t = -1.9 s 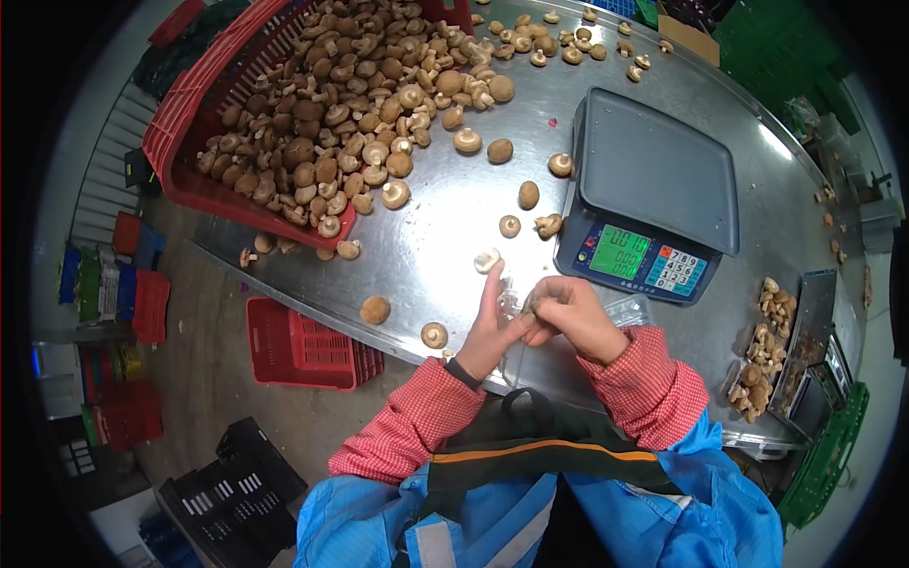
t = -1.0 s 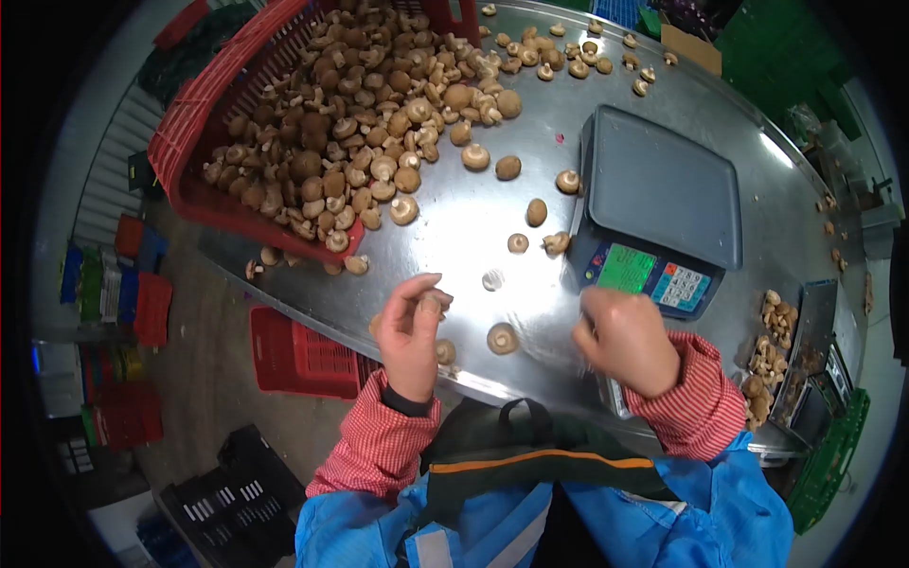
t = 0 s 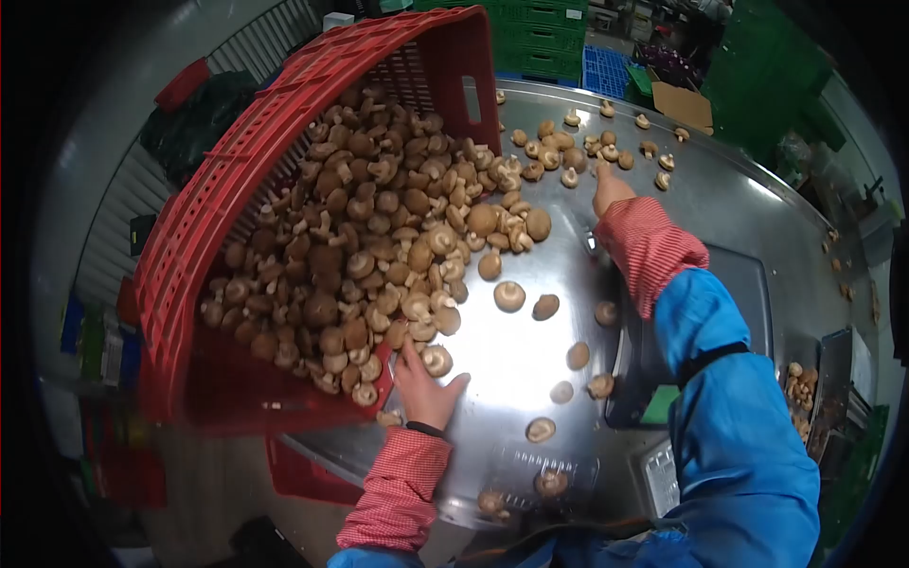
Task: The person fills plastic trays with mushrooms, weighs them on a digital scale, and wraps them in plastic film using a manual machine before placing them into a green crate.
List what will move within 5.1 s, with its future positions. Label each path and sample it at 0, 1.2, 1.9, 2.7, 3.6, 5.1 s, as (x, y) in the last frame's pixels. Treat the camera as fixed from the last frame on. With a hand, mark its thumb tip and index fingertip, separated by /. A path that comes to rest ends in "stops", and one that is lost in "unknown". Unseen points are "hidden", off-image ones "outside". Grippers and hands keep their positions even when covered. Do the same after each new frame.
clear plastic tray: (571, 213) (540, 356) (719, 313) (744, 324) (735, 309) (794, 324)
left hand: (460, 376)/(404, 336) (524, 341)/(500, 316) (715, 278)/(705, 261) (724, 342)/(722, 278) (707, 324)/(696, 302) (630, 439)/(630, 423)
right hand: (600, 182)/(600, 175) (569, 332)/(559, 327) (730, 340)/(730, 345) (760, 311)/(772, 291) (765, 306)/(759, 302) (659, 509)/(659, 503)

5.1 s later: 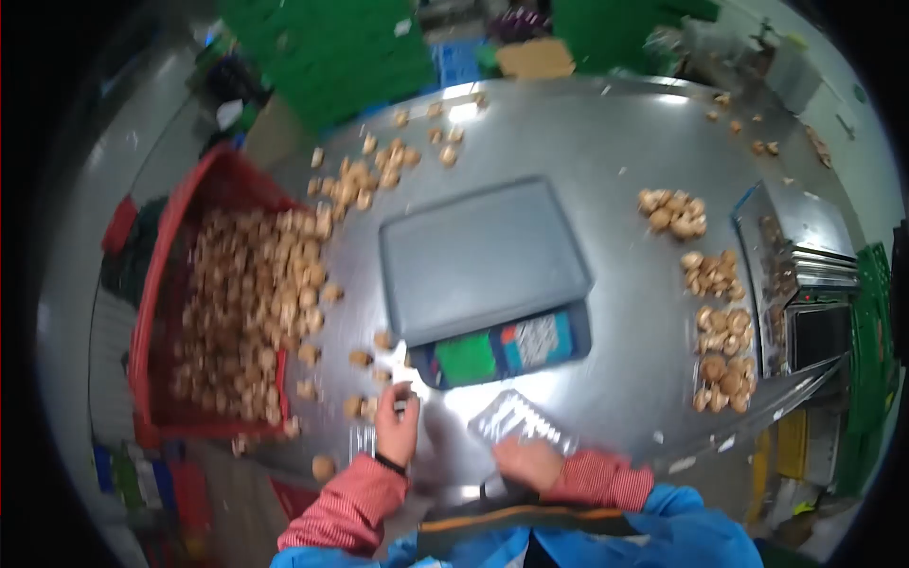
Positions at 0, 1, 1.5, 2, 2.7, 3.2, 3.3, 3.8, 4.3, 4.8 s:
clear plastic tray: (369, 443) (382, 452) (372, 443) (420, 441) (358, 465) stops
clear plastic tray: hidden hidden hidden (398, 428) (295, 259) (304, 296) (303, 298) (296, 346) (360, 290) (419, 258)
left hand: (414, 399)/(408, 385) (375, 446)/(364, 429) (352, 430)/(360, 423) (417, 409)/(407, 394) (298, 360)/(263, 347) (315, 313)/(281, 294) (319, 315)/(286, 296) (292, 327)/(301, 325) (368, 256)/(369, 244) (404, 242)/(387, 213)
right hand: (502, 466)/(502, 460) (501, 454)/(508, 453) (379, 427)/(364, 382) (428, 409)/(427, 376) (340, 249)/(341, 241) (331, 289)/(329, 282) (331, 293)/(332, 286) (337, 321)/(336, 317) (418, 277)/(423, 266) (503, 273)/(511, 260)

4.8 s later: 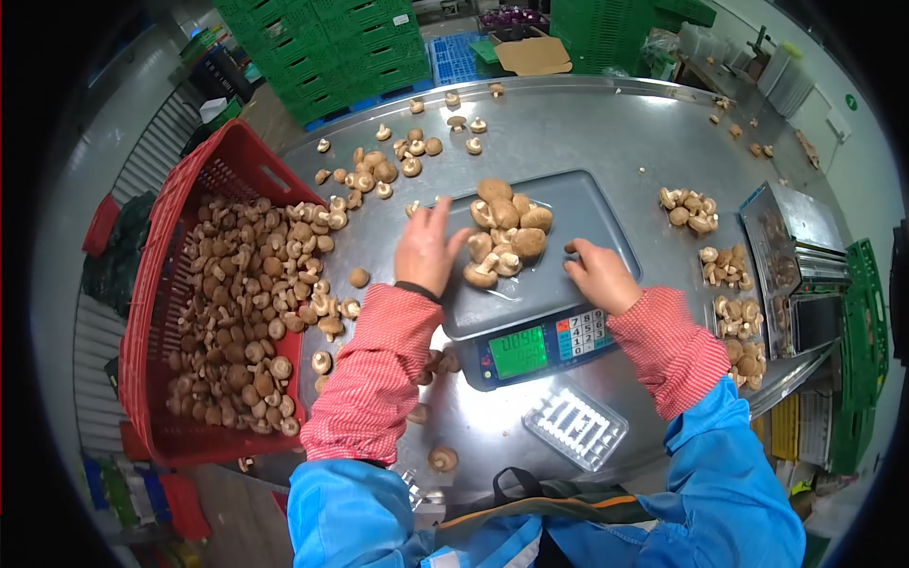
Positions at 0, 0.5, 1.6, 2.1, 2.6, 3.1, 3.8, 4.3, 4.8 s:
clear plastic tray: (423, 486) (423, 486) (423, 486) (423, 486) (423, 486) (423, 486) (423, 486) (394, 464) (365, 454)
clear plastic tray: (507, 239) (507, 239) (507, 239) (507, 239) (522, 244) (680, 354) (668, 410) stops
large brown mushroom: (494, 192) (494, 192) (534, 187) (507, 279) (497, 277) (497, 277) (497, 277) hidden hidden
left hand: (467, 231)/(448, 199) (442, 294)/(455, 294) (476, 286)/(429, 243) (462, 298)/(447, 276) (489, 285)/(470, 263) (635, 377)/(634, 345) (474, 409)/(470, 402) (369, 450)/(346, 435) (334, 436)/(327, 426)
right hand: (568, 264)/(572, 252) (484, 369)/(465, 321) (535, 184)/(536, 171) (516, 263)/(511, 248) (567, 219)/(566, 213) (718, 360)/(720, 358) (592, 446)/(593, 446) (508, 468)/(515, 460) (369, 436)/(363, 433)

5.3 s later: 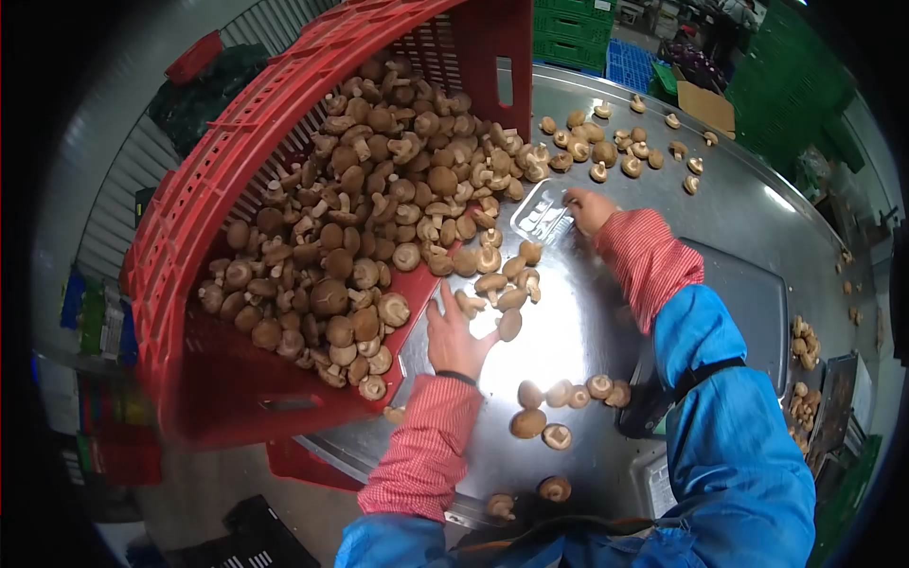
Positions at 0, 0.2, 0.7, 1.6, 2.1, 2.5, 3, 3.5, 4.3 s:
clear plastic tray: (543, 213) (533, 218) (518, 243) (668, 346) (760, 346) (773, 348) stops
brown mushroom with pale stem: hidden hidden hidden hidden hidden (798, 352) (787, 331) (744, 336) (742, 332)
left hand: (499, 331)/(442, 284) (502, 321)/(453, 264) (519, 296)/(461, 237) (631, 325)/(616, 292) (747, 317)/(748, 280) (707, 334)/(703, 313) (721, 360)/(718, 340) (704, 334)/(700, 309) (648, 331)/(644, 317)
right hand: (574, 203)/(569, 197) (561, 196)/(559, 192) (536, 231)/(532, 227) (670, 321)/(655, 303) (752, 362)/(754, 360) (786, 374)/(786, 373) (783, 338)/(793, 322) (735, 356)/(736, 344) (677, 432)/(686, 413)

